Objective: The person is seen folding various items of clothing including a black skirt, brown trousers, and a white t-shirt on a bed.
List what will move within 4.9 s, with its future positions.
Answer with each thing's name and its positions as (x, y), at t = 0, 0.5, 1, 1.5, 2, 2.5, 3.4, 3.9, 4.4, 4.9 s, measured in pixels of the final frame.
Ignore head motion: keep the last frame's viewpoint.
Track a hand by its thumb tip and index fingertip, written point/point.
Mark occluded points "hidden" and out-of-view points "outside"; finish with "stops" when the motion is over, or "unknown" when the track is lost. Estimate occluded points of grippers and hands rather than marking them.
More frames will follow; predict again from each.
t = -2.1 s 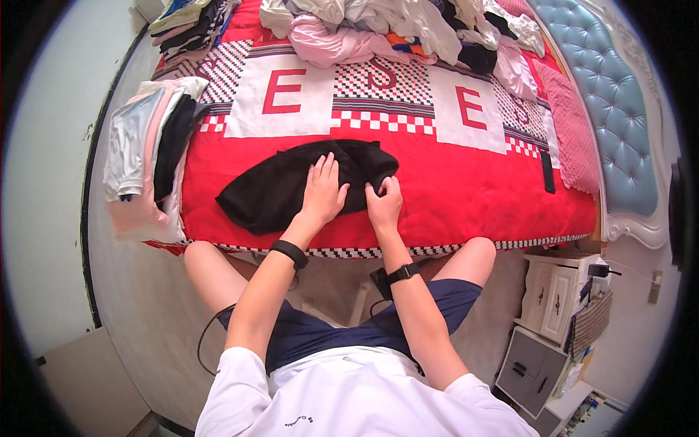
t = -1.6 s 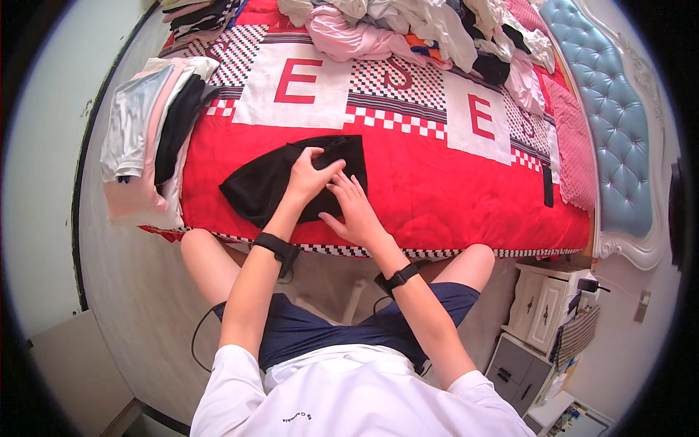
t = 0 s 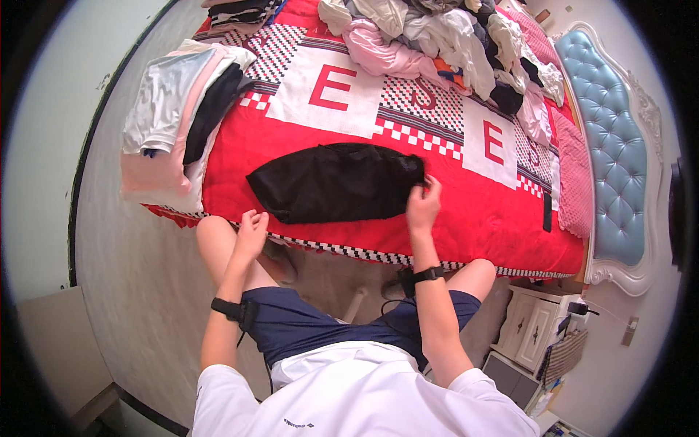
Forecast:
black skirt: (334, 182) (339, 182) (347, 195) (342, 198) (342, 193) (342, 191) (344, 190) (346, 177) (343, 169) (357, 172)
left hand: (265, 212)/(256, 212) (318, 184)/(298, 165) (320, 251)/(320, 242) (324, 264)/(322, 245) (333, 240)/(326, 232) (325, 230)/(316, 217) (317, 246)/(333, 227) (314, 179)/(311, 171) (313, 150)/(303, 146) (358, 186)/(355, 152)
right hand: (420, 184)/(430, 176) (372, 167)/(387, 159) (385, 252)/(386, 242) (365, 259)/(372, 246) (364, 238)/(375, 232) (367, 228)/(377, 219) (380, 247)/(366, 230) (384, 189)/(385, 181) (385, 151)/(391, 136) (396, 191)/(415, 172)

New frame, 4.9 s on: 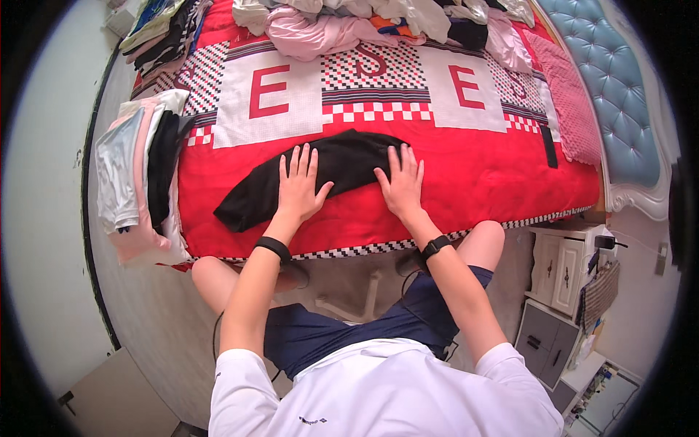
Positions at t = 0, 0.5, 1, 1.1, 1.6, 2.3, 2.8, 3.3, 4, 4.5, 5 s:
black skirt: (324, 169) (311, 173) (288, 182) (285, 182) (308, 174) (313, 199) (317, 199) (323, 199) (319, 204) stops
left hand: (330, 184)/(315, 150) (327, 184)/(311, 152) (331, 186)/(314, 157) (333, 185)/(314, 155) (272, 174)/(248, 167) (302, 264)/(293, 249) (314, 258)/(307, 231) (325, 273)/(325, 269) (314, 271)/(314, 249) (329, 279)/(337, 269) (332, 287)/(344, 278)
right hand: (373, 176)/(387, 149) (365, 155)/(376, 145) (341, 185)/(326, 161) (353, 175)/(351, 147) (360, 149)/(369, 130) (385, 234)/(386, 222) (367, 244)/(358, 228) (372, 259)/(364, 252) (377, 256)/(375, 245) (374, 260)/(372, 248) (380, 260)/(369, 251)

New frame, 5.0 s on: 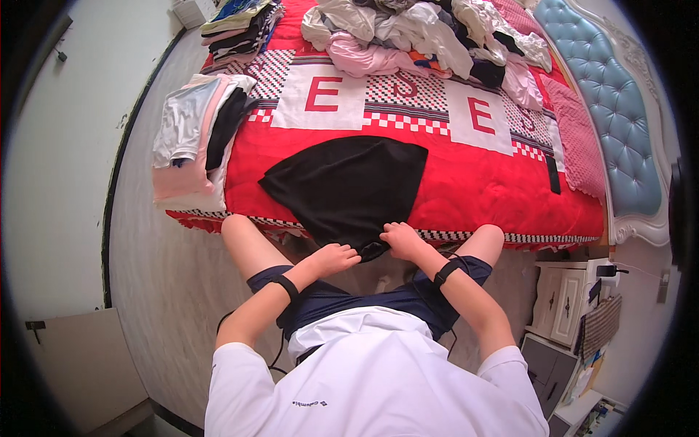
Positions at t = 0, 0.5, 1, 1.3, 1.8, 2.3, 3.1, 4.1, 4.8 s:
black skirt: (348, 190) (351, 191) (352, 190) (361, 195) (434, 222) (428, 192) (368, 179) (368, 172) (370, 193)
left hand: (345, 266)/(359, 258) (348, 268)/(365, 259) (354, 261)/(367, 248) (395, 253)/(401, 234) (376, 206)/(365, 199) (341, 173)/(358, 169) (291, 150)/(289, 137) (319, 166)/(316, 155) (366, 246)/(359, 236)
right hand: (392, 250)/(384, 241) (385, 245)/(402, 245) (381, 238)/(381, 237) (405, 215)/(409, 211) (456, 207)/(448, 187) (475, 184)/(460, 154) (442, 164)/(431, 152) (419, 137)/(417, 127) (434, 172)/(425, 160)

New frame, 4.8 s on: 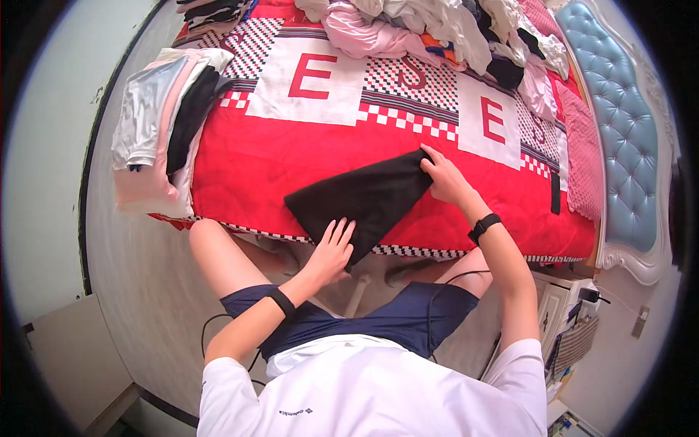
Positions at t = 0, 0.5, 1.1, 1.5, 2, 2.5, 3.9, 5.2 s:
black skirt: (358, 201) (359, 201) (363, 204) (372, 209) (377, 206) (172, 113) (145, 102) (147, 101)
left hand: (350, 261)/(342, 249) (328, 232)/(305, 233) (345, 235)/(343, 232) (346, 239)/(346, 234) (344, 238)/(344, 231) (184, 207)/(172, 197) (159, 139)/(133, 137) (310, 176)/(273, 139)
right hand: (434, 181)/(426, 167) (417, 166)/(432, 150) (429, 172)/(433, 162) (437, 169)/(442, 155) (443, 157)/(445, 145) outside (171, 89)/(173, 68) (428, 0)/outside

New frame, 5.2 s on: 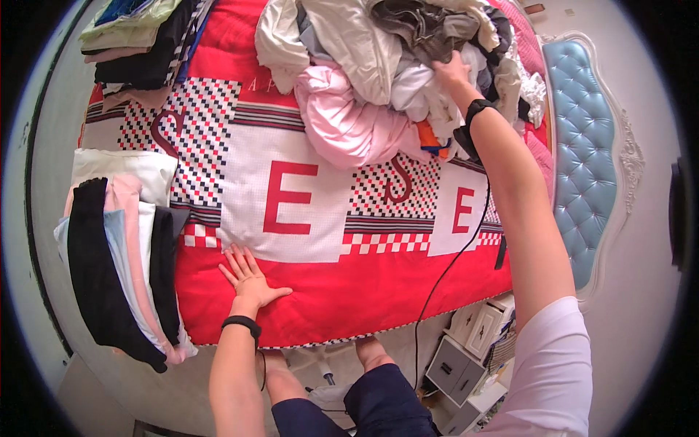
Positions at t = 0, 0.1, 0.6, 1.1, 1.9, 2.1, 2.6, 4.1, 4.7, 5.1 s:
brown drawstring trousers: (424, 26) (422, 33) (396, 132) (327, 264) (327, 264) (327, 264) (327, 264) (356, 260) (378, 324) (399, 378)
right hand: (432, 59)/(452, 53) (439, 62)/(447, 57) (408, 207)/(406, 191) (403, 323)/(401, 321) outside outside (425, 419)/(428, 415) (383, 312)/(394, 299) (411, 351)/(417, 347) (433, 379)/(437, 381)

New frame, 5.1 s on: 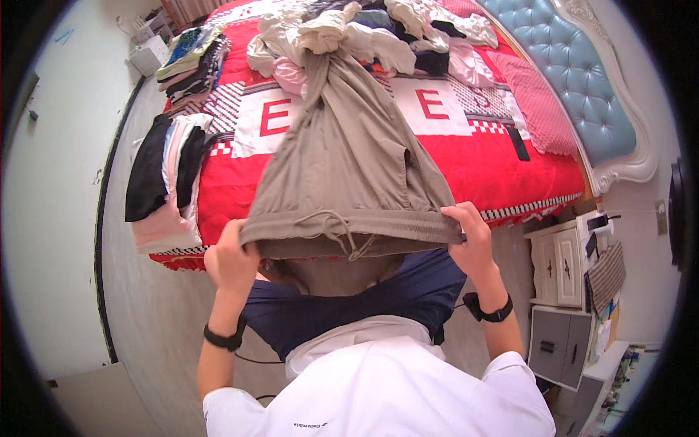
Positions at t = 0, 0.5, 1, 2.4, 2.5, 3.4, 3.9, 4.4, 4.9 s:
brown drawstring trousers: (347, 164) (343, 206) (345, 217) (349, 223) (352, 229) (346, 203) (347, 201) (349, 208) (334, 217)
left hand: (252, 238)/(247, 225) (258, 293)/(255, 280) (247, 307)/(249, 284) (262, 332)/(268, 314) (270, 349)/(279, 328) (311, 263)/(316, 229) (326, 254)/(334, 231) (328, 253)/(318, 234) (289, 249)/(269, 234)
right hand: (457, 234)/(447, 212) (430, 265)/(432, 252) (452, 280)/(455, 265) (456, 282)/(445, 253) (452, 286)/(445, 260) (390, 222)/(388, 190) (369, 232)/(355, 212) (370, 243)/(375, 229) (356, 279)/(363, 260)

